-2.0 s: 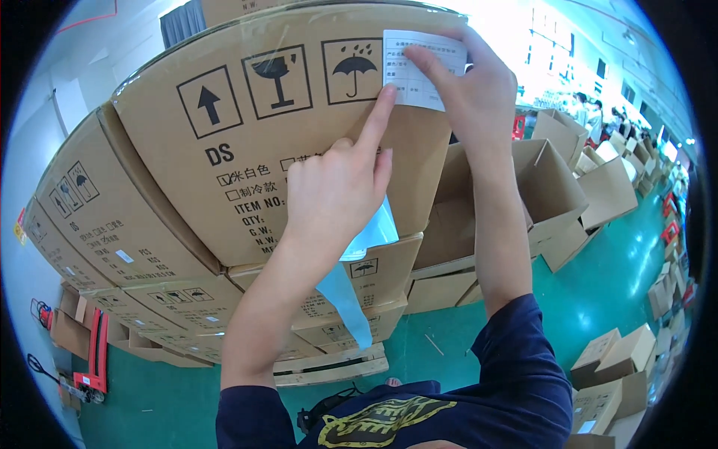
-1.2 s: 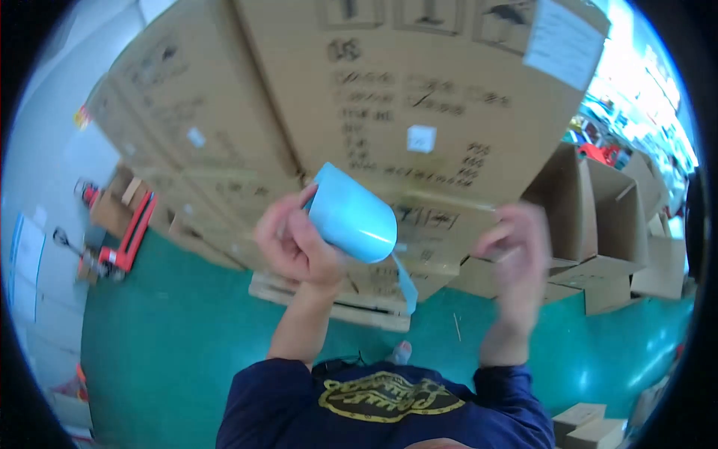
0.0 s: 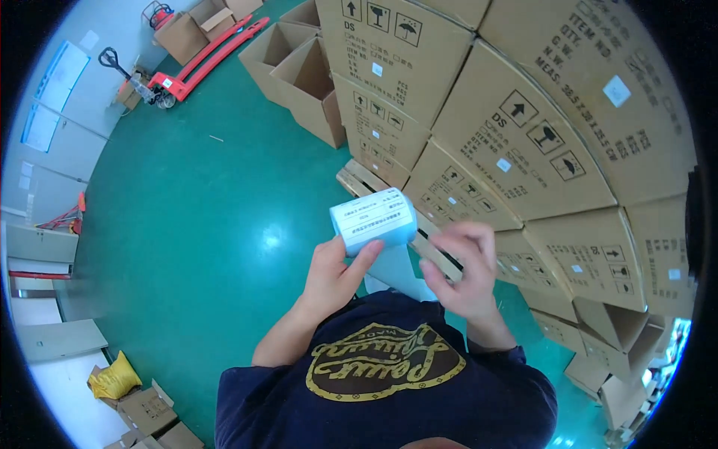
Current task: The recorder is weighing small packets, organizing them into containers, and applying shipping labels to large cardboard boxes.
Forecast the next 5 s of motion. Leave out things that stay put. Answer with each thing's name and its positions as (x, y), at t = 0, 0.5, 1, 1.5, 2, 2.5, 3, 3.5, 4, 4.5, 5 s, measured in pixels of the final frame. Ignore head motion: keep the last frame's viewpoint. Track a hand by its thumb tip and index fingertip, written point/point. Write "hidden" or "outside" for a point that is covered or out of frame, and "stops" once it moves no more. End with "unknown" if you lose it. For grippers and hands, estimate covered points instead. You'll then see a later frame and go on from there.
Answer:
blue-backed label roll: (374, 222) (350, 160) (303, 119) (273, 85) (335, 34) outside outside outside outside outside outside
white printed label: (374, 218) (361, 142) (316, 104) (415, 45) outside outside hidden hidden hidden hidden hidden
left hand: (383, 249)/(379, 229) (359, 194)/(348, 178) (297, 131)/(299, 110) (279, 54)/(289, 59) (378, 18)/(394, 34) outside unknown
right hand: (416, 263)/(421, 233) (353, 172)/(354, 144) (313, 102)/(320, 94) (443, 44)/(440, 52) outside outside unknown

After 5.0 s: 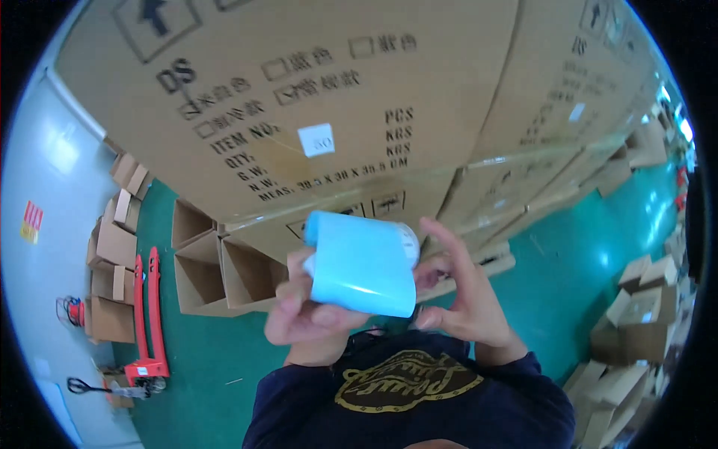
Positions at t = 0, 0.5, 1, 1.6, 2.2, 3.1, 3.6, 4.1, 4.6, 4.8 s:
blue-backed label roll: (361, 265) (451, 359) (490, 365) (419, 425) (380, 434) outside (424, 436) (405, 371) (398, 272) (401, 262)
white printed label: hidden hidden (496, 361) (415, 417) (397, 436) outside (467, 400) (472, 266) (425, 204) (421, 201)
left hand: (324, 322)/(288, 292) (451, 404)/(439, 411) (470, 397)/(447, 367) (421, 419)/(404, 409) (388, 444)/(401, 437) outside/(425, 439) (446, 410)/(446, 398) (412, 324)/(406, 319) (406, 225)/(391, 230) (407, 213)/(393, 222)
right hand: (413, 320)/(424, 219) (503, 346)/(471, 286) (491, 379)/(497, 362) (428, 434)/(422, 423) (408, 425)/(404, 417) outside/(448, 447) (472, 403)/(472, 386) (473, 250)/(473, 234) (427, 197)/(431, 183) (425, 194)/(429, 181)

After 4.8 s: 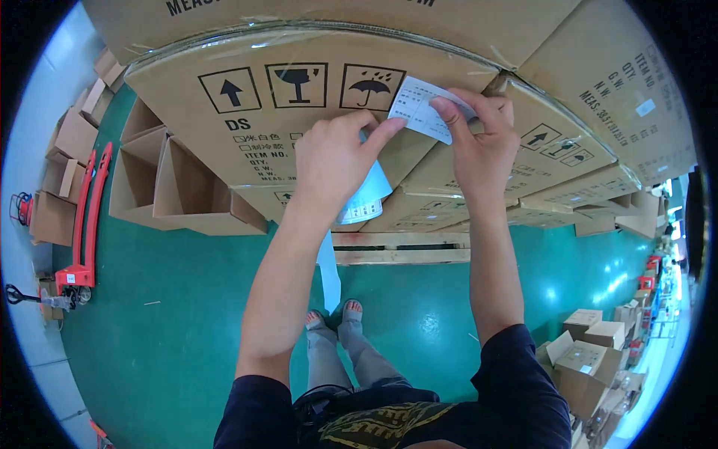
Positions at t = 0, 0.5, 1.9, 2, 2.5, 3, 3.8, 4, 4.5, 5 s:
blue-backed label roll: (365, 195) (374, 191) (448, 402) (475, 410) (542, 367) (541, 359) (532, 363) (530, 351) (506, 363) (597, 324)
white printed label: (429, 109) (431, 102) (441, 96) stops
white printed label: hidden hidden hidden (481, 406) (550, 356) (548, 358) (563, 336) (567, 331) (574, 318) (630, 308)
left hand: (399, 123)/(371, 135) (402, 119)/(370, 136) (420, 423)/(432, 400) (456, 430)/(468, 395) (522, 379)/(545, 345) (530, 377)/(567, 362) (519, 362)/(568, 334) (516, 363)/(567, 341) (500, 345)/(517, 339) (624, 285)/(607, 291)
right hand: (436, 105)/(447, 92) (434, 100)/(445, 91) (450, 425)/(497, 359) (458, 420)/(515, 388) (544, 376)/(556, 367) (545, 375)/(548, 363) (540, 355)/(543, 339) (533, 355)/(532, 344) (584, 309)/(578, 306) (640, 335)/(642, 303)

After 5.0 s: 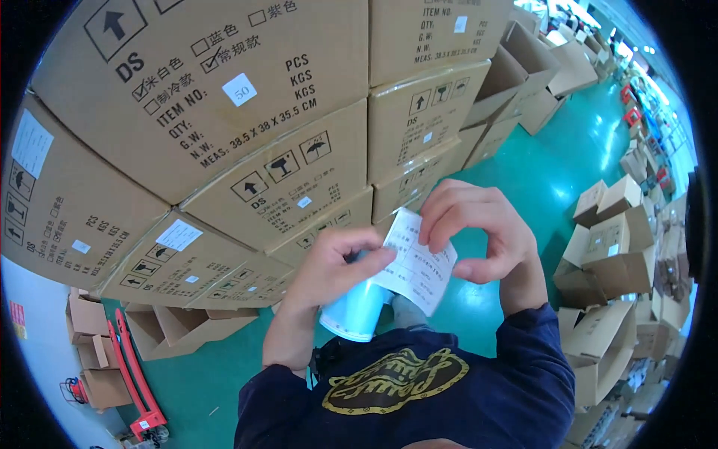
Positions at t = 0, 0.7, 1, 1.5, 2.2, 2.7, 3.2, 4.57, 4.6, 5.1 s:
blue-backed label roll: (353, 306) (335, 107) (307, 59) (325, 50) (305, 55) (278, 90) (421, 199) (502, 262) (502, 263) (495, 237)
white printed label: (415, 260) outside outside outside outside outside stops
left hand: (383, 243)/(387, 254) (315, 33)/(308, 43) outside/(291, 13) outside/(279, 9) outside/(263, 13) (206, 89)/(221, 81) (437, 257)/(424, 236) (502, 264)/(521, 231) (502, 265)/(523, 231) (482, 258)/(504, 218)
right hand: (458, 288)/(432, 245) outside outside outside outside outside (443, 202)/(448, 145) (509, 250)/(497, 241) (508, 250)/(496, 242) (500, 247)/(494, 230)

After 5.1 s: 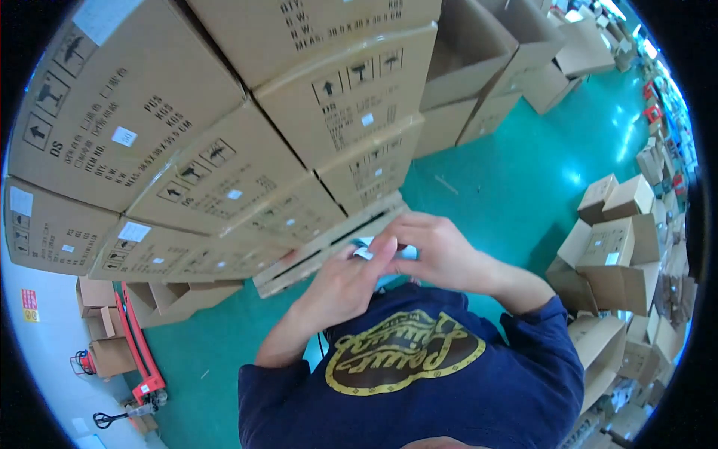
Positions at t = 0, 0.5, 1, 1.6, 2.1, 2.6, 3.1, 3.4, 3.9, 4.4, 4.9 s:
blue-backed label roll: (384, 256) (377, 261) (364, 266) (324, 308) (421, 241) (426, 155) (415, 125) (417, 122) (420, 118) (422, 117) (424, 111)
white printed label: hidden (375, 261) (364, 258) (425, 185) (463, 180) (466, 73) (417, 62) (415, 63) (412, 61) (415, 67) (415, 61)
left hand: (376, 275)/(390, 237) (367, 282)/(368, 237) (358, 288)/(382, 259) (323, 256)/(346, 261) (448, 203)/(453, 189) (430, 115)/(422, 115) (408, 83)/(402, 90) (406, 80)/(400, 88) (402, 76)/(399, 86) (408, 75)/(406, 87) (406, 69)/(402, 80)
right hand: (388, 269)/(382, 247) (379, 273)/(376, 254) (382, 273)/(376, 262) (461, 190)/(462, 182) (489, 166)/(490, 135) (466, 77)/(463, 73) (419, 61)/(417, 55) (416, 63)/(417, 56) (415, 62)/(417, 57) (418, 67)/(420, 61) (414, 60)/(418, 54)

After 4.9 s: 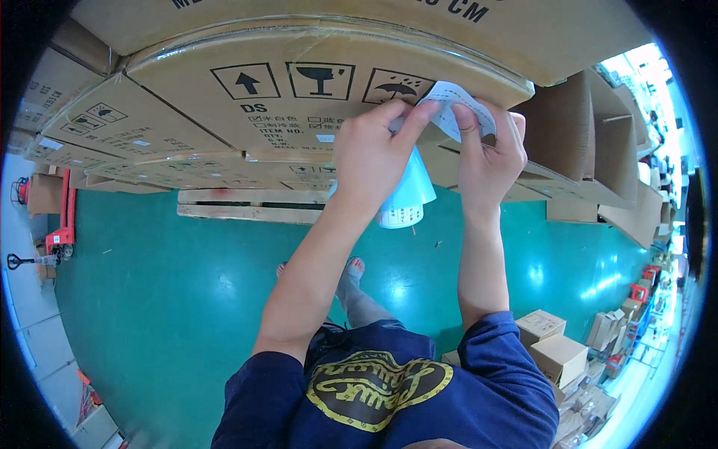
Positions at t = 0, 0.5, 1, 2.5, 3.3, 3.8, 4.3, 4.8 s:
blue-backed label roll: (404, 191) (410, 180) (405, 183) (392, 183) (375, 226) (410, 187) (409, 182) (409, 175)
white printed label: (454, 108) (456, 104) (454, 107) (454, 105) (472, 150) (460, 109) (447, 108) (444, 108)
left hand: (429, 111)/(414, 117) (429, 103)/(408, 121) (426, 112)/(404, 121) (410, 118)/(393, 124) (428, 174)/(424, 144) (431, 117)/(421, 118) (420, 117)/(407, 116) (417, 115)/(398, 121)
right hand: (453, 107)/(467, 102) (449, 107)/(467, 105) (449, 107)/(468, 105) (471, 116)/(502, 111) (491, 141)/(503, 135) (474, 112)/(487, 109) (467, 114)/(480, 114) (463, 114)/(478, 114)

